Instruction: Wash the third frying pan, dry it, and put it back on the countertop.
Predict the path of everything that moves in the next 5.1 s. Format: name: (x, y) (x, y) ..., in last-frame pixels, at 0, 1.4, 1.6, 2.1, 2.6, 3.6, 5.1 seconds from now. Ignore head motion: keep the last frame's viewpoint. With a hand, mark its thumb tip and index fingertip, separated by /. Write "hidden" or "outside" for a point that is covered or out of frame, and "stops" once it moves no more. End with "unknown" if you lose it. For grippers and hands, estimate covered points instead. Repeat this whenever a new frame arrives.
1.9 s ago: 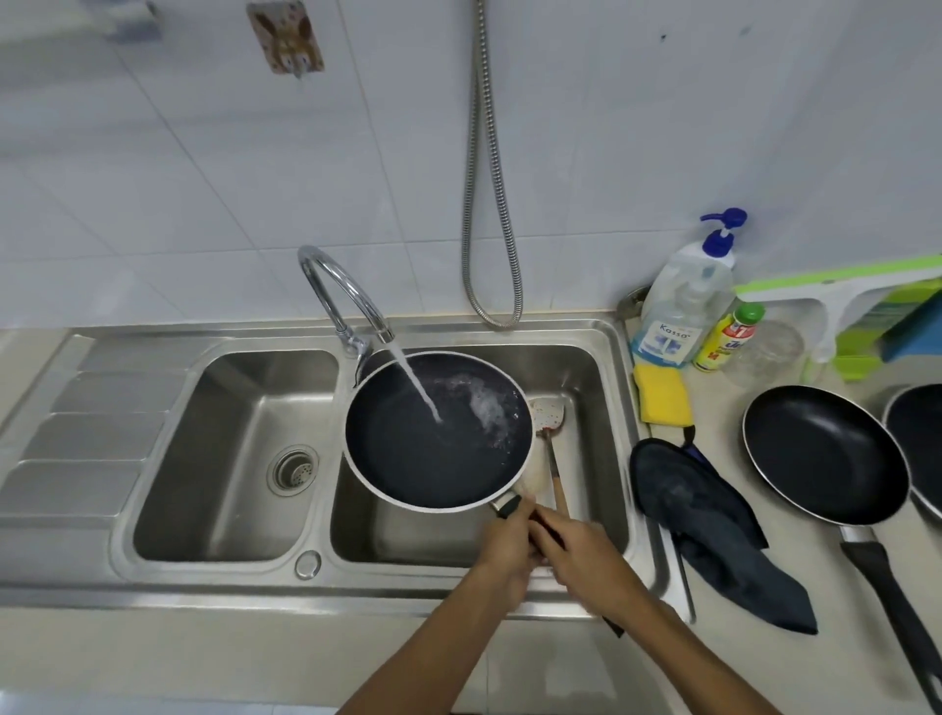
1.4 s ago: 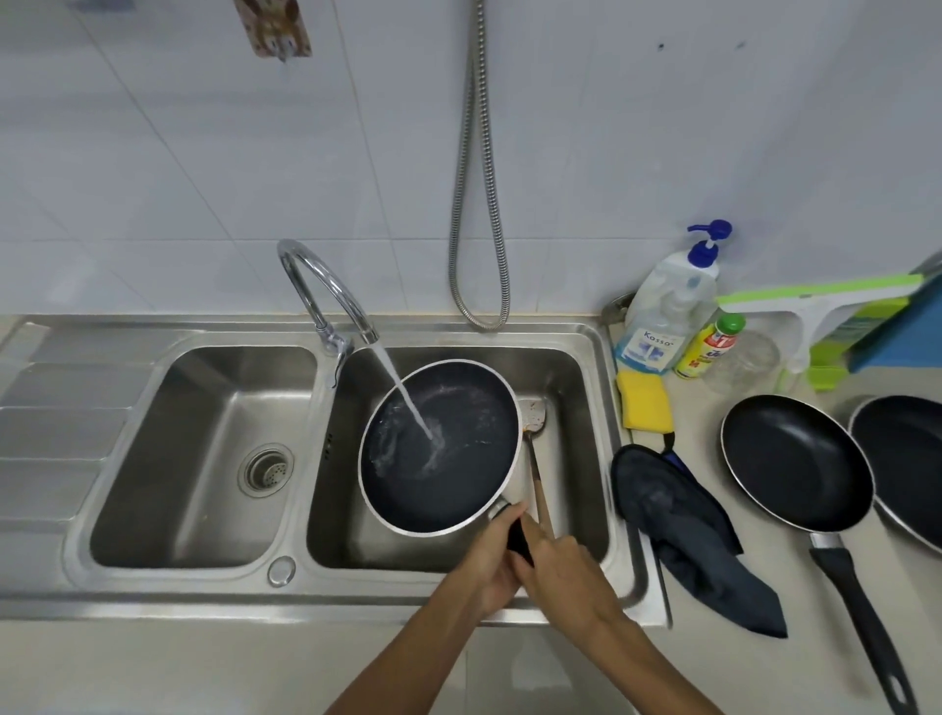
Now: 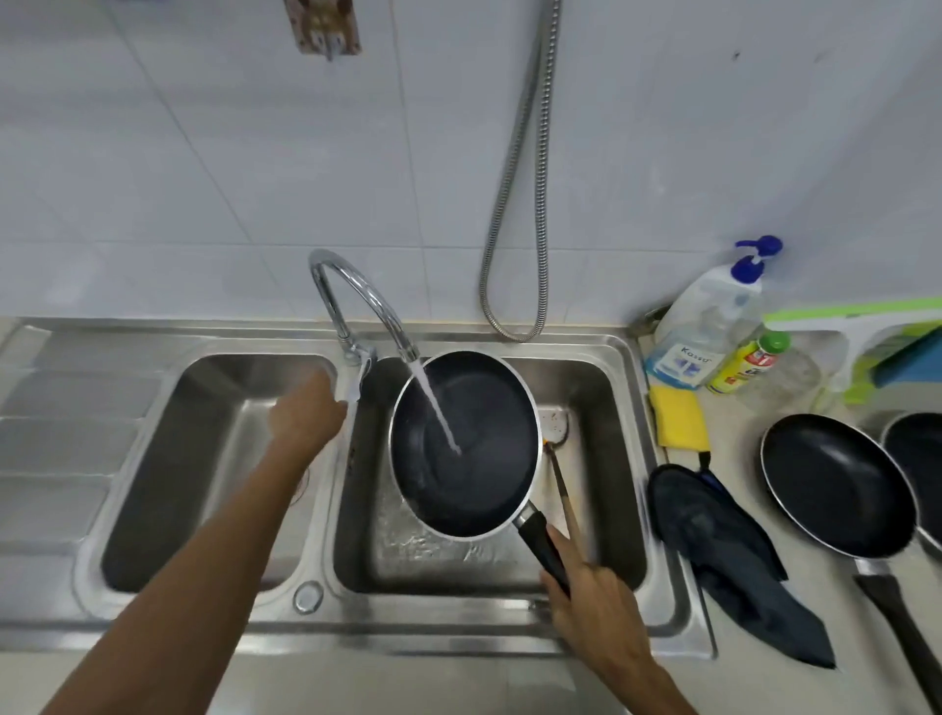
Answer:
black frying pan with maroon exterior: (465, 445) (452, 427) (457, 418) (468, 424) (447, 455) (468, 471) (460, 453)
dark cloth: (733, 560) (733, 560) (733, 560) (733, 560) (733, 560) (720, 544) (511, 453)
chrome faucet handle: (362, 366) (359, 337) stops
left hand: (345, 403)/(326, 391) (356, 333)/(347, 321) (367, 370)/(349, 347) (401, 470)/(390, 477) (505, 525)/(532, 569) (525, 581)/(507, 615) (454, 603)/(436, 627)
right hand: (541, 574)/(550, 510) (540, 552)/(542, 493) (546, 554)/(549, 500) (555, 557)/(558, 505) (514, 580)/(526, 576) (697, 565)/(693, 515) (494, 471)/(503, 445)

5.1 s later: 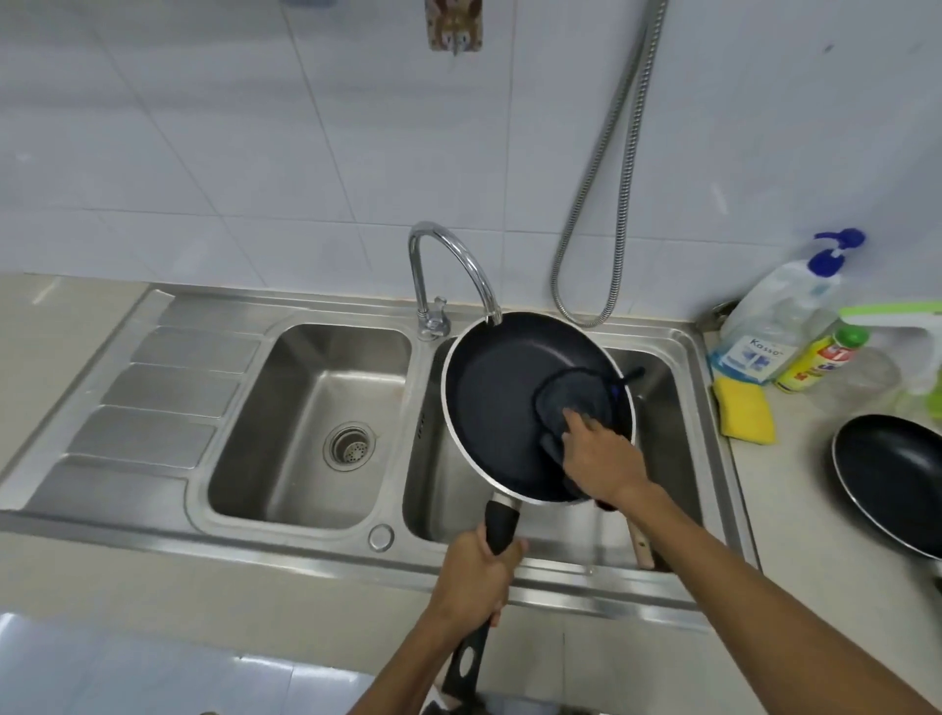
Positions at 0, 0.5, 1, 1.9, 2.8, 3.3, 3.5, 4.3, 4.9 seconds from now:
black frying pan with maroon exterior: (536, 408) (545, 385) (582, 405) (591, 412) (576, 418) (567, 425) (576, 423) (577, 422) (696, 467)
dark cloth: (578, 420) (486, 425) (603, 356) (521, 405) (663, 400) (819, 484) (796, 512) (813, 535) (813, 535)
left hand: (524, 543)/(508, 560) (530, 526)/(524, 546) (569, 549)/(555, 566) (578, 555)/(562, 571) (578, 552)/(561, 576) (575, 563)/(570, 579) (589, 561)/(585, 577) (646, 532)/(662, 570) (771, 628)/(693, 556)
right hand: (563, 434)/(569, 416) (469, 425)/(460, 395) (626, 382)/(595, 360) (497, 408)/(487, 378) (624, 400)/(625, 390) (792, 431)/(796, 433) (777, 521)/(781, 495) (666, 602)/(645, 551) outside/(782, 656)

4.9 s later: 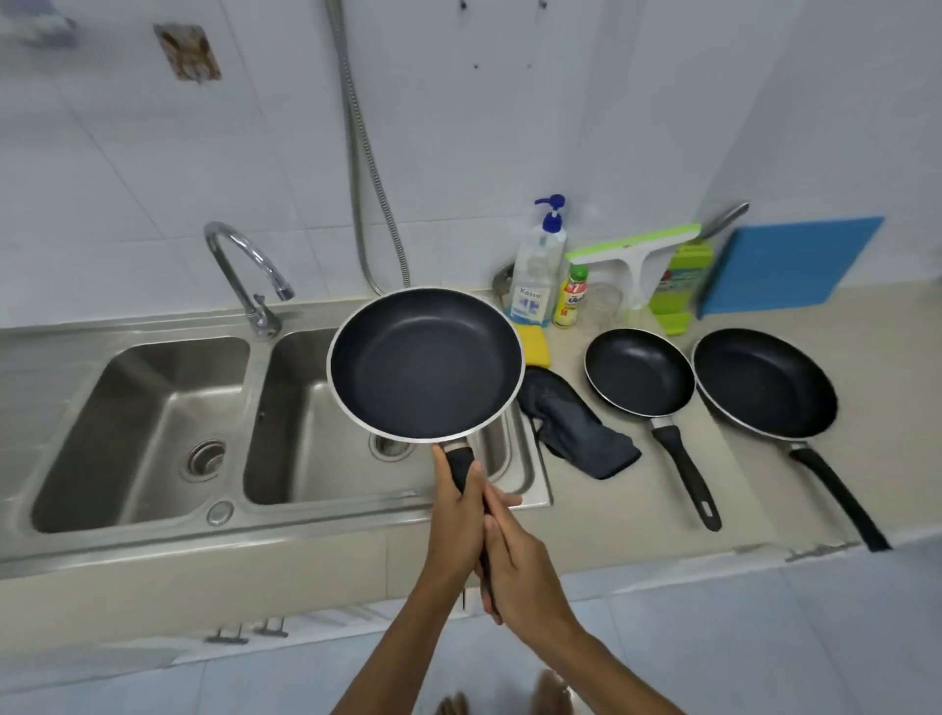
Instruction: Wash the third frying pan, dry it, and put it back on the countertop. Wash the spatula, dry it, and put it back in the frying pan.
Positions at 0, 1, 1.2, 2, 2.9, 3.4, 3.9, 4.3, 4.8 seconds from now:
black frying pan with maroon exterior: (425, 364) (941, 328) outside outside (932, 356) stops
left hand: (477, 459)/(435, 431) outside outside outside outside outside outside outside (847, 409)/(782, 405)
right hand: (491, 516)/(480, 473) outside outside outside outside outside outside outside (876, 421)/(836, 388)

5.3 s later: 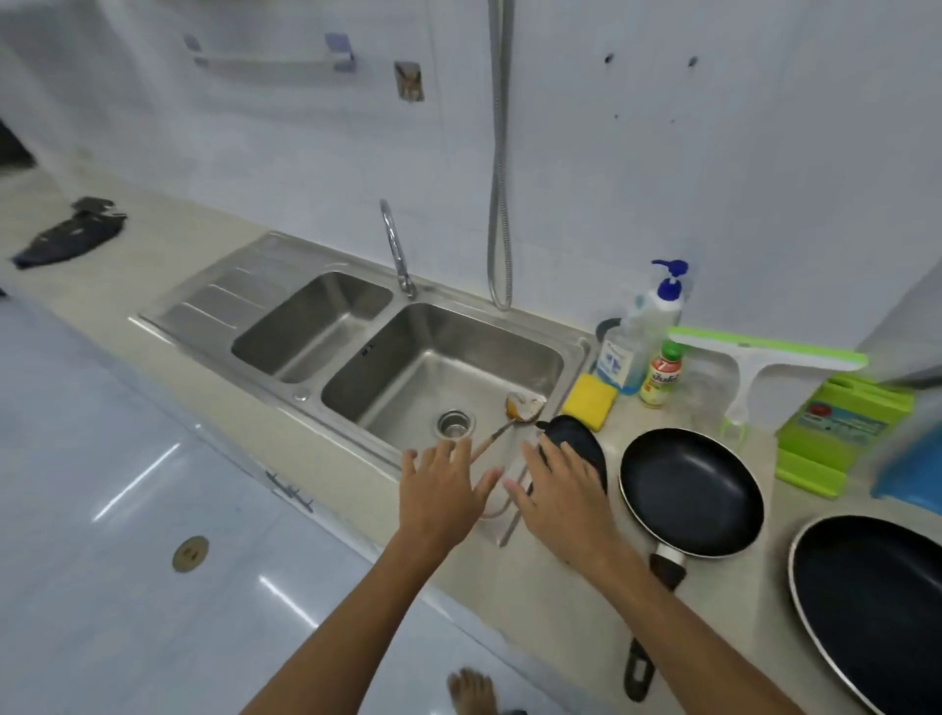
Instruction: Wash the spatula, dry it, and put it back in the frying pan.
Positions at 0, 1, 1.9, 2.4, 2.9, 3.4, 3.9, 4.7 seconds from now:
metal spatula with wooden handle: (496, 435) (481, 411) (444, 393) (448, 393) (437, 395) (397, 384) (390, 387) (417, 388)
left hand: (498, 466)/(467, 448) (405, 296)/(407, 269) (397, 283)/(404, 255) (399, 288)/(404, 264) (396, 289)/(402, 258) (381, 303)/(384, 270) (386, 309)/(385, 273) (404, 302)/(400, 265)
right hand: (510, 484)/(529, 462) (467, 405)/(494, 408) (411, 416)/(432, 443) (446, 388)/(439, 408) (442, 393)/(437, 400) (401, 386)/(395, 392) (394, 390)/(388, 397) (420, 387)/(415, 397)

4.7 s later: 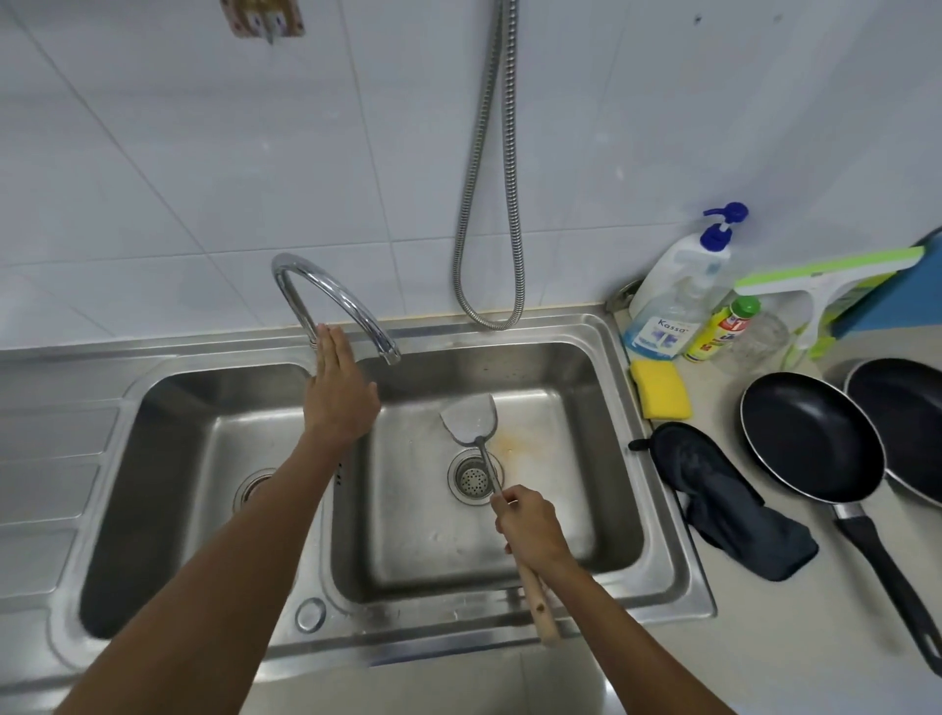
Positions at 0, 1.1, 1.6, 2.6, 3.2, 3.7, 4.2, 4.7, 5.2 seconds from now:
metal spatula with wooden handle: (503, 503) (516, 483) (508, 495) (488, 492) (485, 486) (468, 485) (469, 487) (462, 484) (490, 470)
yellow sponge: (661, 389) (653, 375) (512, 408) (519, 379) (521, 370) (470, 427) (532, 375) (608, 378) (664, 386)
left hand: (373, 387)/(331, 334) (514, 460)/(526, 476) (512, 474)/(519, 491) (494, 461)/(499, 481) (488, 489)/(481, 478) (475, 479)/(441, 463) (479, 478)/(462, 482) (473, 463)/(458, 483) (497, 446)/(510, 458)
right hand: (496, 494)/(494, 510) (649, 391)/(664, 371) (519, 409)/(522, 400) (534, 377)/(527, 367) (518, 355)/(518, 355) (479, 423)/(473, 418) (539, 366)/(538, 358) (619, 368)/(613, 367) (603, 401)/(622, 369)

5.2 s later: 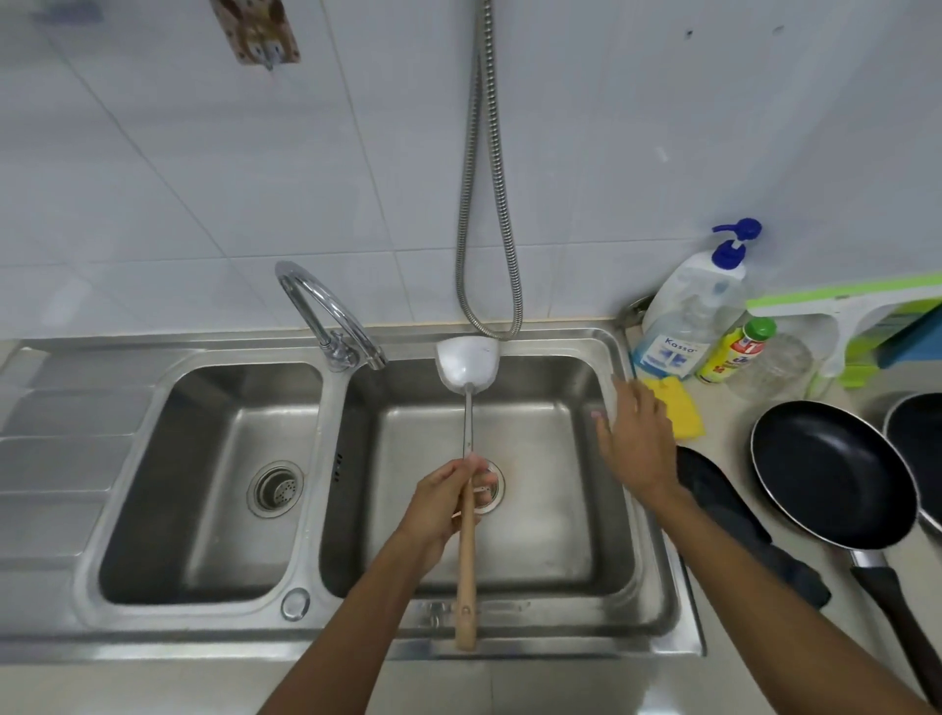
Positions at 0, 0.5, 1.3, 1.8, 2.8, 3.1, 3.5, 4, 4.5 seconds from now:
metal spatula with wooden handle: (468, 479) (464, 479) (449, 477) (423, 462) (464, 514) (470, 529) (485, 541) (472, 538) (471, 527)
chrome faucet handle: (341, 352) (341, 352) (329, 338) (333, 362) stops
left hand: (479, 456)/(492, 469) (470, 453)/(485, 470) (344, 360)/(336, 337) (361, 417)/(324, 373) (442, 482)/(447, 490) (456, 491)/(456, 503) (479, 511)/(471, 512) (402, 460)/(403, 456) (333, 390)/(325, 379)
right hand: (600, 418)/(622, 387) (458, 490)/(446, 497) (441, 479)/(434, 486) (417, 470)/(408, 474) (463, 523)/(453, 527) (469, 545)/(460, 550) (492, 569)/(487, 538) (471, 554)/(464, 558) (469, 534)/(463, 537)

